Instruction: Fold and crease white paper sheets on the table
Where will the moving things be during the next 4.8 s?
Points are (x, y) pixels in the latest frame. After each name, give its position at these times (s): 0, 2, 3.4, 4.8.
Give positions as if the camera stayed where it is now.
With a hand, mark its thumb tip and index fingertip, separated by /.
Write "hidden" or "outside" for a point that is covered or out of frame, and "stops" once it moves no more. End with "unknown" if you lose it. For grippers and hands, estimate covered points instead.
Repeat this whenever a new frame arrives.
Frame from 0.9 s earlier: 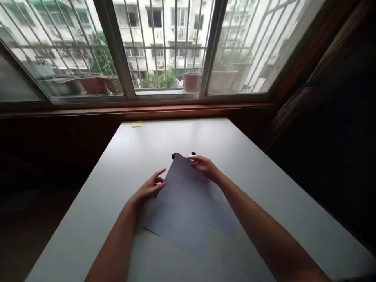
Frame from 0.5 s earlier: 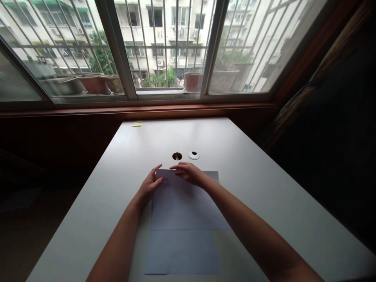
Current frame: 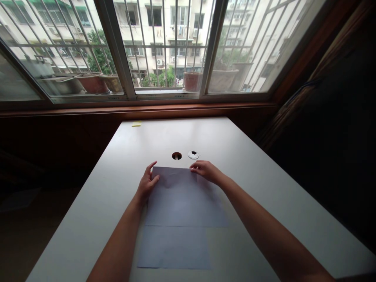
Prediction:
overlapping white paper sheets: (179, 211) (180, 214) (181, 213) (183, 203)
right hand: (192, 170)/(190, 170) (189, 172)/(184, 171) (195, 170)/(193, 170) (211, 179)/(217, 167)

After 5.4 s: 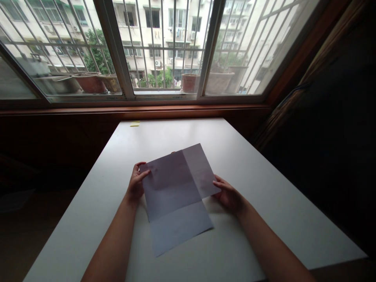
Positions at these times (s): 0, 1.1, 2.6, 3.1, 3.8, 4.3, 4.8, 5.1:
overlapping white paper sheets: (178, 196) (178, 194) (179, 196) (178, 198) (178, 205) stops
left hand: (150, 171)/(144, 164) (148, 170)/(143, 163) (151, 170)/(145, 161) (151, 171)/(146, 161) (155, 172)/(150, 162) (155, 173)/(151, 164) (154, 174)/(151, 167) (153, 174)/(151, 168)
right hand: (214, 182)/(206, 174) (200, 191)/(197, 194) (213, 199)/(207, 188) (209, 199)/(200, 193) (201, 211)/(190, 208) stops

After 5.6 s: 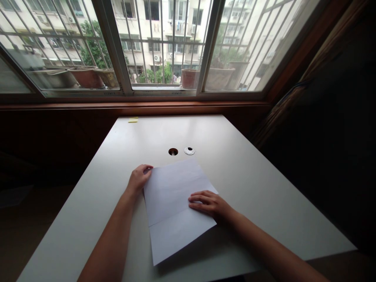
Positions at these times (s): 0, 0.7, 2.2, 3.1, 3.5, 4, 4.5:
left hand: (152, 171)/(154, 168) (174, 171)/(174, 164) (177, 170)/(181, 163) (175, 168)/(179, 160) (175, 168)/(179, 161) (156, 173)/(155, 166) (153, 179)/(149, 172)
right hand: (200, 209)/(190, 206) (200, 209)/(191, 207) (203, 204)/(196, 198) stops

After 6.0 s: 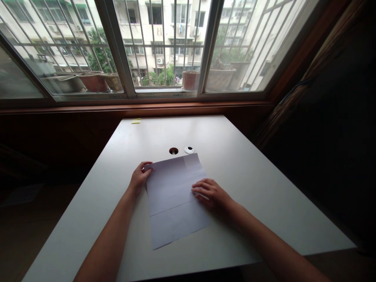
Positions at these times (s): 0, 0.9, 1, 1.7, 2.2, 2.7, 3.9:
overlapping white paper sheets: (177, 197) (168, 202) (167, 202) (168, 204) stops
right hand: (199, 196)/(192, 191) (182, 163)/(179, 162) (183, 164)/(179, 163) (183, 166)/(179, 164) (186, 168)/(183, 164) stops

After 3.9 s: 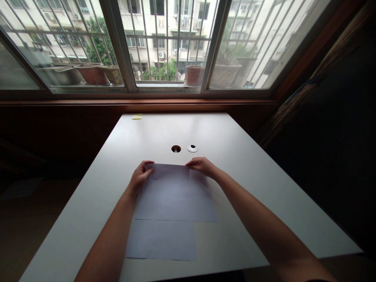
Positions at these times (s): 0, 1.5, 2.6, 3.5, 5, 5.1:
overlapping white paper sheets: (170, 208) (170, 207) (177, 210) (177, 213) (178, 203) (178, 200)
left hand: (154, 169)/(153, 163) (154, 168)/(151, 162) (154, 168)/(153, 167) (151, 169)/(152, 169) (173, 182)/(177, 171) (172, 180)/(177, 170)
right hand: (188, 167)/(186, 166) (182, 167)/(178, 167) (184, 167)/(181, 168) (184, 168)/(181, 168) (187, 168)/(185, 168) (189, 175)/(186, 175)

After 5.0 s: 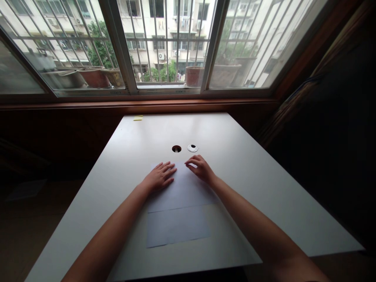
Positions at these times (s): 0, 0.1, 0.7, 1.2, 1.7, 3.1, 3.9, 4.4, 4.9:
overlapping white paper sheets: (179, 200) (178, 197) (179, 193) (179, 192) (178, 193) (180, 181) (179, 181) (179, 189) (180, 186)
right hand: (187, 166)/(185, 166) (188, 173)/(186, 172) (198, 226)/(187, 214) (201, 214)/(186, 206) (201, 209)/(192, 201) (193, 199)/(189, 199) (191, 192)/(195, 173) (192, 208)/(191, 212) (180, 227)/(166, 221)

